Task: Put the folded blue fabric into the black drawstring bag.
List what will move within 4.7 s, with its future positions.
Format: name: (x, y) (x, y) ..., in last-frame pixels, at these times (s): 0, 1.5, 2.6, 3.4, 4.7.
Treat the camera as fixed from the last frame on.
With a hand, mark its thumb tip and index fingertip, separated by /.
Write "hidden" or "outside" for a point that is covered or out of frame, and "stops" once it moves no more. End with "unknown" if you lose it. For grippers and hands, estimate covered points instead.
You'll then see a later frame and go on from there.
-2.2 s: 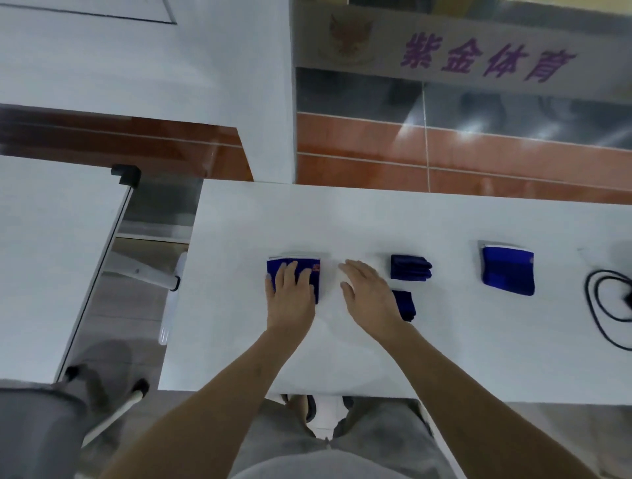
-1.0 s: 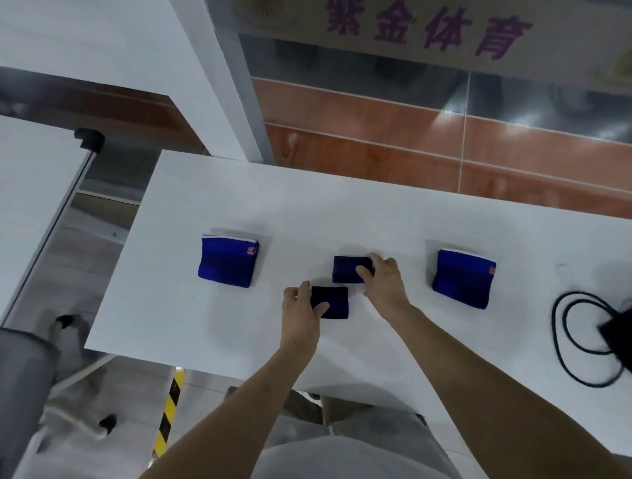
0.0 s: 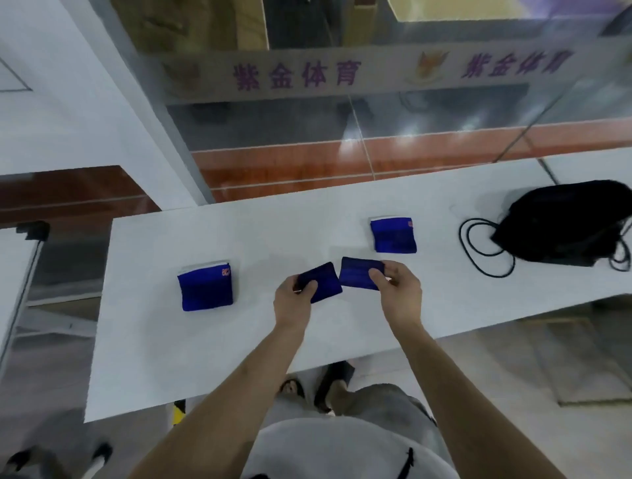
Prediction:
small folded dark blue fabric: (319, 282) (631, 213) (591, 209) hidden hidden
small folded dark blue fabric: (361, 274) outside (627, 211) (600, 213) hidden
left hand: (312, 283)/(310, 280) (587, 217)/(590, 217) (553, 216)/(546, 216) (558, 224)/(546, 216) (583, 219)/(563, 212)
right hand: (375, 270)/(380, 265) outside outside (606, 207)/(604, 206) (612, 219)/(602, 211)

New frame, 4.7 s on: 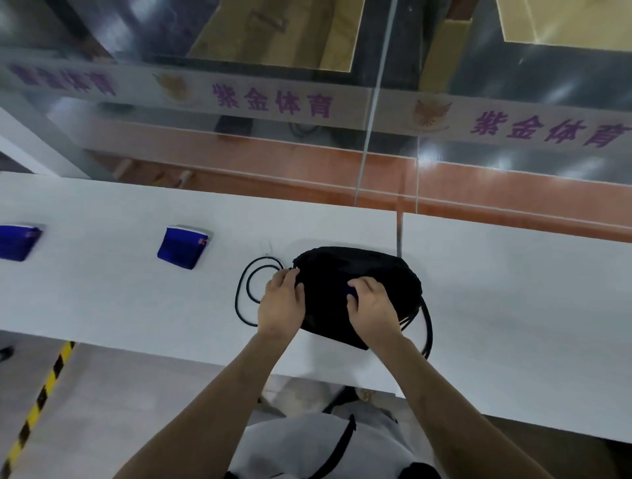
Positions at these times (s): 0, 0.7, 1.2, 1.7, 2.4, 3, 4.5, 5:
folded blue fabric with white trim: (15, 242) (15, 242) (15, 242) (15, 242) (15, 242) (18, 243) (69, 280) (138, 308)
folded blue fabric with white trim: (183, 247) (183, 247) (183, 247) (181, 248) (110, 254) (50, 248) (83, 301) (153, 345)
left hand: (297, 284)/(296, 272) (141, 308)/(145, 292) (113, 274)/(118, 261) (120, 250)/(126, 240) (45, 248)/(56, 241) (8, 238)/outside (49, 270)/(55, 263) (123, 299)/(120, 296)
right hand: (352, 297)/(352, 286) (205, 305)/(207, 293) (179, 265)/(186, 260) (186, 243)/(201, 230) (113, 252)/(128, 245) (53, 243)/(64, 235) (85, 306)/(87, 295) (156, 357)/(153, 353)

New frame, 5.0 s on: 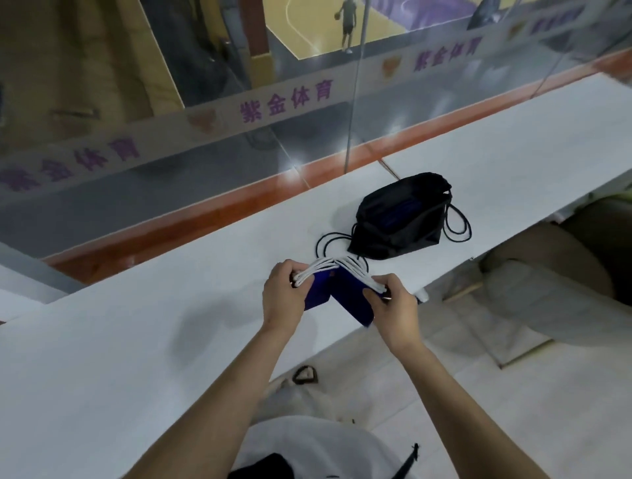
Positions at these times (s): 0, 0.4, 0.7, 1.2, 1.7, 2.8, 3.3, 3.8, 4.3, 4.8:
folded blue fabric with white trim: (314, 284) (368, 223) (376, 188) (378, 186) (398, 192) hidden hidden (395, 196) (397, 197) (401, 196)
folded blue fabric with white trim: (357, 290) (415, 219) (426, 169) (429, 166) (432, 179) (428, 169) (419, 180) (433, 169) stops
left hand: (309, 275)/(308, 272) (358, 219)/(358, 210) (367, 188)/(366, 181) (366, 189)/(365, 184) (386, 202)/(385, 195) (388, 195)/(385, 188) (379, 218)/(372, 207) (392, 202)/(387, 187) (393, 201)/(387, 186) (381, 195)/(377, 207)
right hand: (369, 291)/(370, 285) (424, 231)/(422, 221) (439, 186)/(435, 176) (436, 175)/(431, 170) (426, 189)/(422, 186) (419, 175)/(410, 171) (414, 189)/(408, 186) (401, 191)/(394, 189) (399, 200)/(398, 195) (430, 178)/(434, 169)

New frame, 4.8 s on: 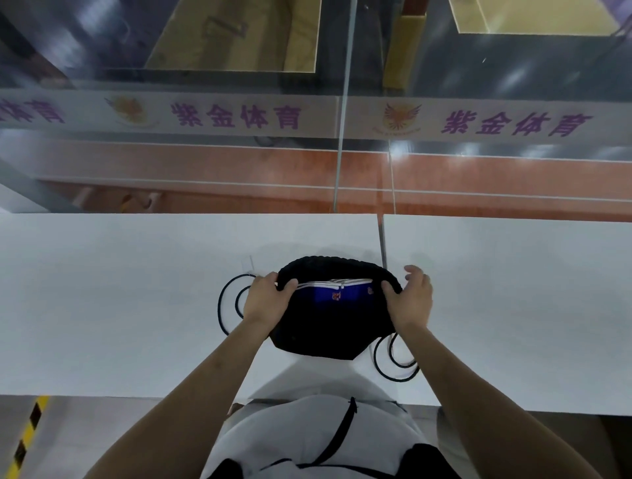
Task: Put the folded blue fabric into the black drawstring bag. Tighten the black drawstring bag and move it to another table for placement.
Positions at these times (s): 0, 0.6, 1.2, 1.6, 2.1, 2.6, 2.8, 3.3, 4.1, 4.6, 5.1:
black drawstring bag: (333, 308) (336, 297) (340, 251) (334, 260) (332, 269) (330, 276) (330, 272) (330, 273) (333, 259) stops
left hand: (294, 279)/(283, 290) (285, 261)/(282, 282) (256, 210)/(267, 226) (228, 201)/(245, 217) (195, 204)/(211, 219) (254, 220)/(258, 231) (255, 202)/(261, 225) (260, 221)/(243, 242) (244, 188)/(230, 205) (218, 188)/(206, 200) (264, 224)/(252, 246)
right hand: (386, 283)/(403, 274) (406, 268)/(412, 283) (422, 216)/(420, 234) (446, 214)/(432, 233) (497, 216)/(477, 238) (419, 236)/(406, 245) (414, 236)/(405, 233) (417, 252)/(425, 268) (460, 211)/(469, 237) (499, 208)/(494, 234) (445, 224)/(440, 219)

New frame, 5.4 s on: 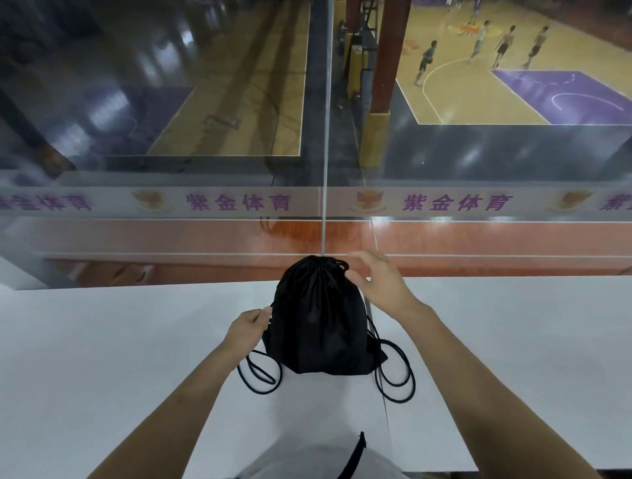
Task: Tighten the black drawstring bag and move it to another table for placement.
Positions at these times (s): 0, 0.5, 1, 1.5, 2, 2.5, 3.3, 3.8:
black drawstring bag: (321, 318) (322, 333) (316, 352) (314, 396) outside hidden hidden hidden
left hand: (268, 307)/(256, 330) (272, 324)/(272, 329) (270, 334)/(267, 325) (263, 346)/(267, 321) outside unknown
right hand: (349, 272)/(347, 258) (312, 290)/(315, 266) (316, 324)/(322, 297) (343, 375)/(353, 347) outside unknown

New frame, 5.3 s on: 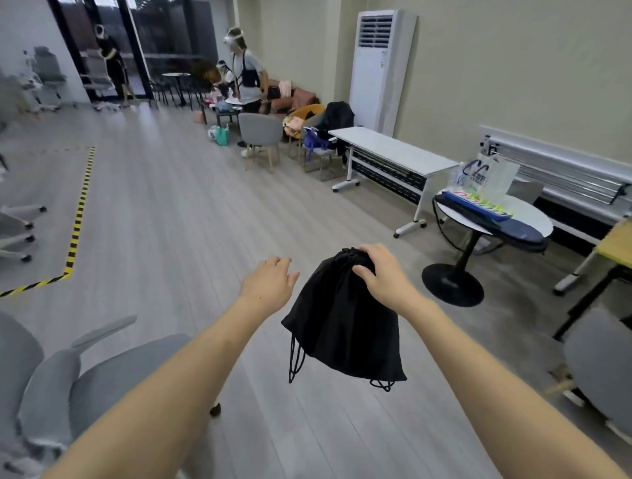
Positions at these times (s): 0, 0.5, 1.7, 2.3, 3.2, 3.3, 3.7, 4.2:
black drawstring bag: (346, 318) (345, 202) (345, 123) (363, 101) (389, 98) (389, 100) (382, 114) (380, 120)
left hand: (294, 271)/(288, 262) (318, 179)/(314, 178) (334, 114)/(332, 115) (351, 97)/(350, 97) (383, 92)/(384, 93) (383, 93)/(385, 94) (381, 101)/(382, 103) (378, 106)/(380, 107)
right hand: (356, 269)/(357, 255) (354, 173)/(356, 167) (353, 109)/(353, 106) (371, 86)/(372, 84) (398, 86)/(401, 84) (398, 89)/(400, 87) (391, 108)/(392, 106) (389, 115)/(389, 114)

